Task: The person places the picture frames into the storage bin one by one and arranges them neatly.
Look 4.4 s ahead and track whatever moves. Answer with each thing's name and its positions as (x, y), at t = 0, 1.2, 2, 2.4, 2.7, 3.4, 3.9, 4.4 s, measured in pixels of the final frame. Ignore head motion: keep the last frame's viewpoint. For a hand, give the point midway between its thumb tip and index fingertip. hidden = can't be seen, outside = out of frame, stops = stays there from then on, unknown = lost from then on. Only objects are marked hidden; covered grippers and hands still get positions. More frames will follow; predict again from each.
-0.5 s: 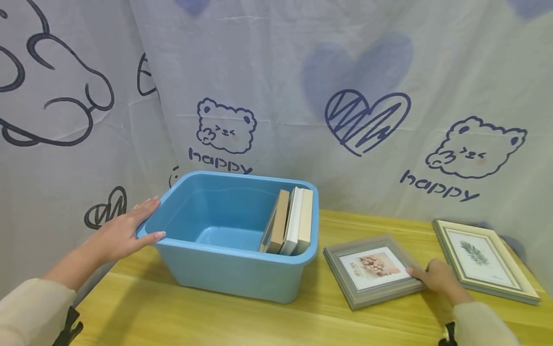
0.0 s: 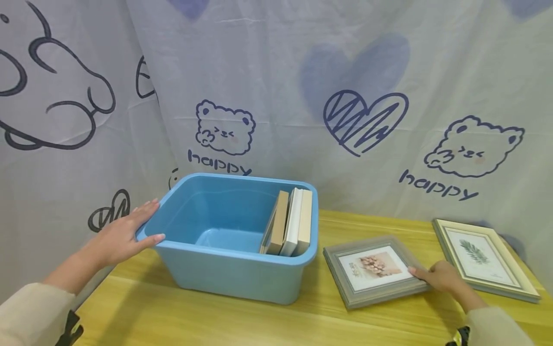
gray picture frame with pink flower print: hidden (377, 258) (380, 252) (385, 247) (393, 244) (391, 237) (377, 219) (369, 209)

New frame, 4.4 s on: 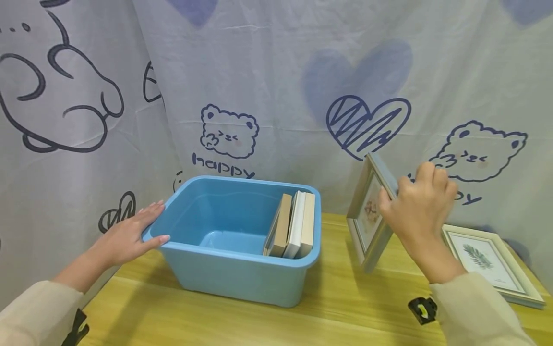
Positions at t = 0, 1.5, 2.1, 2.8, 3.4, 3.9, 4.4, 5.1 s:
gray picture frame with pink flower print: (372, 211) (342, 150) (308, 144) (265, 176) (255, 200) (255, 212) (263, 216) (273, 209)
right hand: (390, 183) (361, 115) (331, 112) (283, 149) (266, 177) (268, 199) (269, 220) (270, 221)

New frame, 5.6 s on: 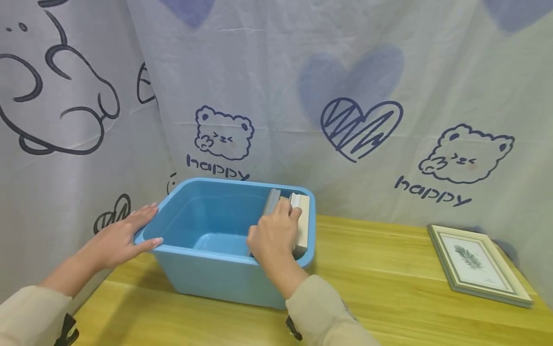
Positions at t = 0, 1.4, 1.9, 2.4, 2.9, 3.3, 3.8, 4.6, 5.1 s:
gray picture frame with pink flower print: (269, 211) (264, 222) stops
right hand: (264, 225) (334, 191) (377, 203) (411, 218) (439, 243) (449, 263) (449, 271) (453, 281) (447, 283)

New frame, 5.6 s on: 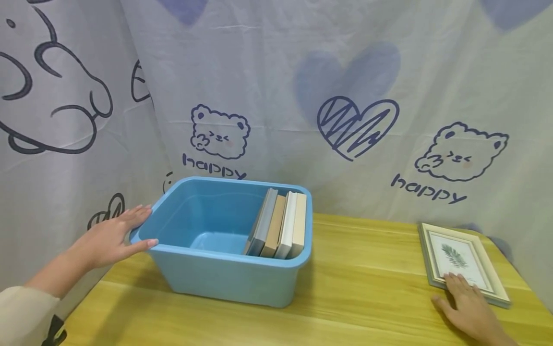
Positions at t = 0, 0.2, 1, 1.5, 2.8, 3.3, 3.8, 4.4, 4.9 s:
cream picture frame with green leaf print: (461, 262) (457, 264) (438, 267) (428, 267) (407, 266) (398, 264) (391, 261) (386, 258) (382, 257)
right hand: (428, 277) (424, 278) (399, 280) (386, 279) (360, 274) (349, 269) (340, 263) (333, 255) (327, 252)

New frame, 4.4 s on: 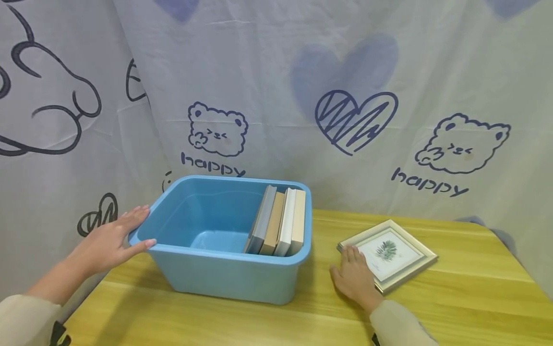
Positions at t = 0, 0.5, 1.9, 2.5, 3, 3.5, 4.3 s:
right hand: (333, 252) (328, 248) (369, 227) (399, 230) (407, 235) (415, 247) (410, 261)

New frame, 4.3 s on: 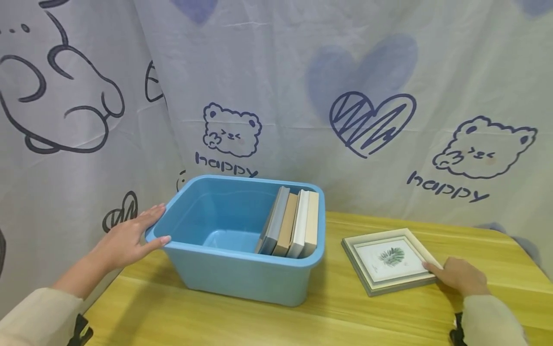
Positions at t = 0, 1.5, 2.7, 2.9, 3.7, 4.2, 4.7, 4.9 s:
cream picture frame with green leaf print: (391, 260) (388, 258) (387, 252) (386, 248) (380, 240) (383, 244) (391, 250) (399, 250)
right hand: (425, 266) (426, 270) (420, 252) (420, 252) (410, 234) (398, 221) (402, 216) (408, 214)

